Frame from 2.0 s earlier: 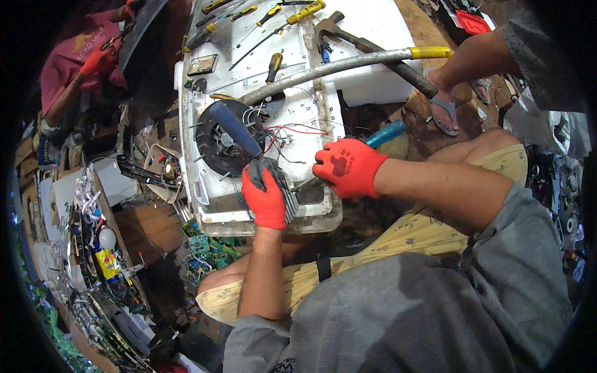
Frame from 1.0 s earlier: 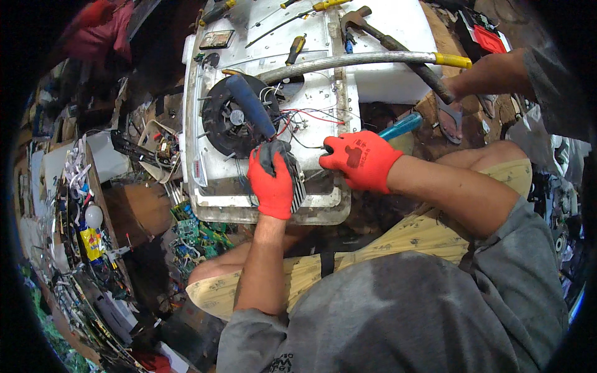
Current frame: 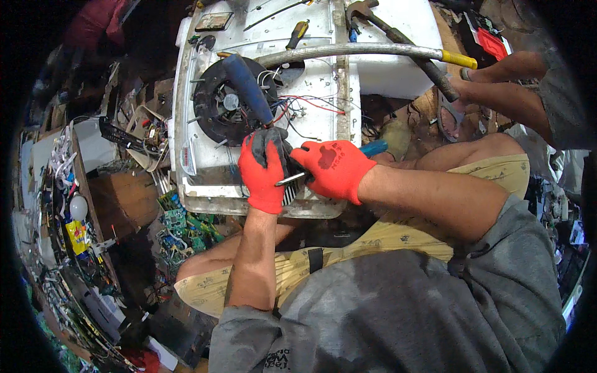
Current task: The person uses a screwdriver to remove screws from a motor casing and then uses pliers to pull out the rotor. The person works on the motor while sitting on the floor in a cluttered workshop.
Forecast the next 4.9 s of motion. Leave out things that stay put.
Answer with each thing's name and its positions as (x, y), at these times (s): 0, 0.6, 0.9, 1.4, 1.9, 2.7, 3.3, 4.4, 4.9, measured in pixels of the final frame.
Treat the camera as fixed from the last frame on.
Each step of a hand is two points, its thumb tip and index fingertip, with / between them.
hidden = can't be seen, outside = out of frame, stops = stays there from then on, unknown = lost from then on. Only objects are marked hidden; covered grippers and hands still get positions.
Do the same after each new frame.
finned aluminium heat sink: (287, 173) (287, 175) (288, 175) (288, 171) (285, 175) (255, 162) (267, 176) (265, 163) (241, 178)
teal-handled screwdriver: (334, 164) (328, 166) (329, 165) (337, 153) (337, 140) (385, 150) (378, 120) (350, 127) (333, 135)
chisel with thick dark blue handle: (265, 118) (271, 114) (272, 114) (258, 116) (264, 111) (302, 123) (198, 109) (324, 119) (324, 119)
left hand: (271, 142)/(269, 134) (277, 141)/(281, 135) (278, 141)/(282, 136) (271, 138)/(269, 131) (276, 136)/(268, 133) (306, 151)/(293, 148) (210, 143)/(214, 129) (290, 183)/(241, 150) (199, 177)/(235, 141)
right hand: (311, 181)/(304, 163) (314, 178)/(304, 156) (316, 178)/(304, 158) (316, 162)/(310, 141) (316, 147)/(318, 131) (391, 152)/(387, 140) (366, 126)/(362, 115) (319, 116)/(322, 121) (316, 135)/(315, 134)

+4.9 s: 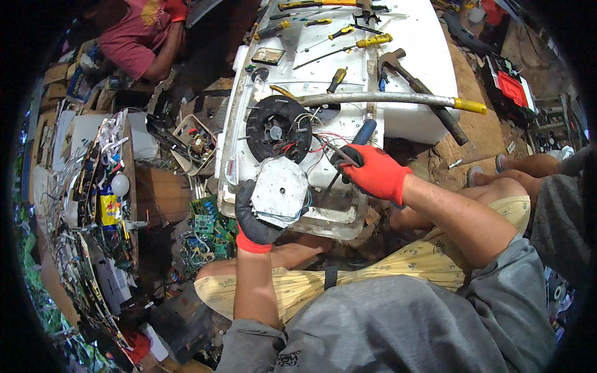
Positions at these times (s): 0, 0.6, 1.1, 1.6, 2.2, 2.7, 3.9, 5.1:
finned aluminium heat sink: (280, 191) (304, 189) (305, 194) (305, 197) (307, 202) (292, 194) (277, 195) (314, 187)
teal-handled screwdriver: (358, 168) (351, 181) (352, 184) (349, 186) (345, 184) (349, 203) (358, 146) hidden
left hand: (247, 183)/(279, 161) (300, 212)/(298, 176) (317, 221)/(301, 166) (308, 217)/(304, 172) (314, 229)/(308, 184) (306, 214)/(279, 172) (231, 196)/(264, 154) (275, 203)/(260, 170)
right hand: (344, 166)/(344, 165) (330, 186)/(311, 155) (331, 196)/(316, 176) (336, 196)/(316, 172) (336, 199)/(317, 183) (337, 211)/(324, 198) (360, 105)/(352, 123) (360, 191)/(332, 150)

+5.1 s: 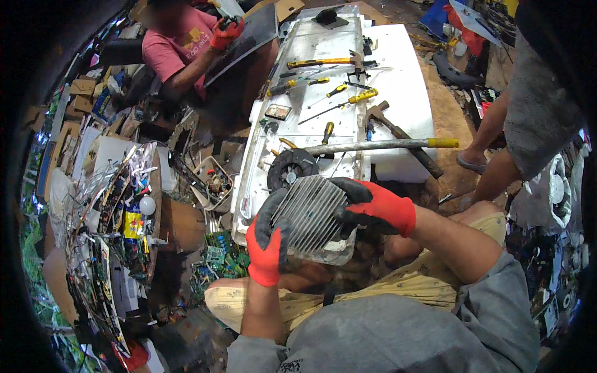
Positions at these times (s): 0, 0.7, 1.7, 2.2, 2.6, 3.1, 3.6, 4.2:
finned aluminium heat sink: (309, 214) (532, 230) hidden hidden hidden hidden hidden hidden
left hand: (280, 226)/(270, 202) (358, 221)/(358, 193) (267, 206)/(273, 202) (258, 214)/(261, 206) (256, 209)/(258, 201) (263, 203)/(264, 195) (277, 207)/(262, 192) (280, 201)/(278, 191)
right hand: (340, 214)/(322, 186) (542, 245)/(542, 227) (409, 229)/(409, 225) (384, 205)/(385, 202) (372, 215)/(372, 194) (377, 205)/(379, 196) (388, 243)/(390, 233) (338, 208)/(334, 175)

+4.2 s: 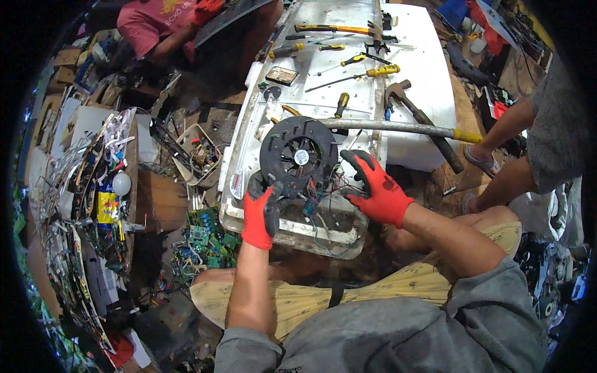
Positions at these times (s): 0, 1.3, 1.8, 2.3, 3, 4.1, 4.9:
teal-handled screwdriver: (328, 179) (328, 179) (331, 180) (364, 156) (364, 152) (339, 203) (341, 206)
round black fan motor casing with wires: (300, 157) (283, 191) (285, 195) (277, 189) (296, 186) stops
left hand: (278, 183)/(275, 170) (261, 209)/(244, 177) (264, 207)/(248, 181) (257, 190)/(240, 175) (275, 192)/(260, 176) (278, 197)/(259, 165) (283, 199)/(262, 169)
right hand: (349, 196)/(347, 156) (330, 248)/(319, 223) (325, 228)/(323, 204) (392, 186)/(390, 158) (386, 168)/(386, 154) (375, 229)/(356, 206) (377, 223)/(358, 212)

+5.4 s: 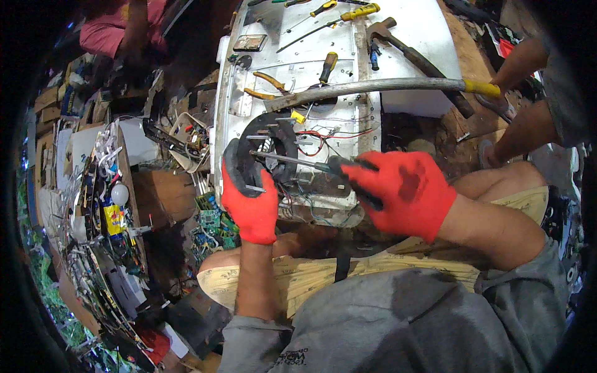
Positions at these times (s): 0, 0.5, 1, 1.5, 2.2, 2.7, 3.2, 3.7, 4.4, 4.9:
teal-handled screwdriver: (321, 167) (324, 163) (324, 146) (320, 134) (318, 136) (323, 136) (324, 127) stops
left hand: (262, 169)/(234, 143) (259, 169)/(231, 146) (261, 184)/(233, 143) (250, 163)/(248, 144) (243, 165)/(238, 151) (248, 165)/(243, 151) (244, 164)/(238, 149) (245, 163)/(241, 153) stops
right hand: (368, 194)/(350, 167) (380, 189)/(354, 162) (382, 130)/(373, 126) (391, 102)/(377, 98) (391, 123)/(379, 100) (394, 122)/(383, 99) (398, 120)/(380, 90) (400, 110)/(384, 84) (398, 102)/(385, 85) (397, 105)/(379, 85)

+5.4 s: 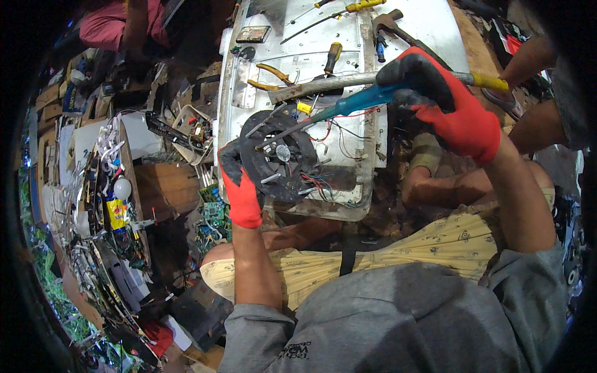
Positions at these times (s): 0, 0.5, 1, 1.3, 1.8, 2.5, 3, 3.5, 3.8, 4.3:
teal-handled screwdriver: (326, 113) (330, 112) (330, 115) (331, 116) (332, 107) (333, 108) (351, 138) (356, 140) (360, 148) (365, 145)
round black fan motor casing with wires: (281, 153) (280, 154) (281, 154) (280, 155) (282, 153) (283, 155) (286, 156) (290, 157) (291, 156) (296, 154)
left hand: (248, 157)/(242, 146) (247, 156)/(241, 145) (247, 157)/(243, 146) (249, 157)/(242, 146) (250, 158)/(243, 145) (252, 159)/(245, 145) (263, 160)/(259, 145) (268, 163)/(265, 147) (274, 164)/(270, 146) (279, 166)/(276, 147)
right hand: (408, 94)/(387, 68) (405, 97)/(388, 70) (406, 96)/(390, 67) (407, 94)/(394, 61) (409, 85)/(390, 62) (411, 79)/(399, 62) (417, 141)/(398, 110) (394, 146)/(378, 125) (394, 155)/(382, 139) (377, 155)/(369, 136)

